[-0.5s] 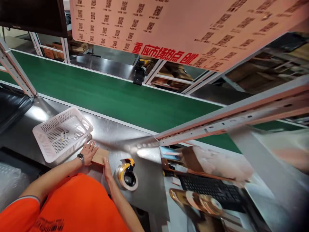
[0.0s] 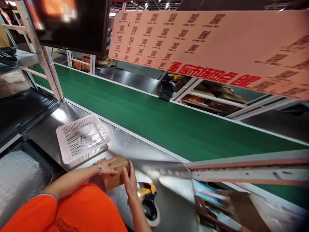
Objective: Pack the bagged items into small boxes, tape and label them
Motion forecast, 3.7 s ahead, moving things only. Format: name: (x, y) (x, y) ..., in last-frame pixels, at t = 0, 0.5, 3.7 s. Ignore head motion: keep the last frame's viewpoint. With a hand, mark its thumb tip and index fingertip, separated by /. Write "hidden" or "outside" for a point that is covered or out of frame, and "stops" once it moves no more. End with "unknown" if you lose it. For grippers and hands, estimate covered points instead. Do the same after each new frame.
small brown cardboard box: (115, 173) (110, 176) (110, 174)
white shipping label: (85, 140) (85, 140) (118, 200)
left hand: (117, 175)/(113, 160) (97, 147)/(99, 150) (113, 194)/(111, 200)
right hand: (124, 168)/(128, 161) (112, 168)/(122, 164) (116, 214)/(114, 211)

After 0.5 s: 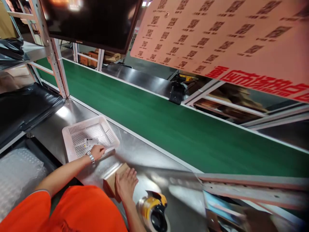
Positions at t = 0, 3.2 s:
white shipping label: (90, 143) (131, 217)
left hand: (104, 150)/(105, 153) (121, 204)/(119, 210)
right hand: (119, 173)/(129, 170) (127, 230)/(123, 224)

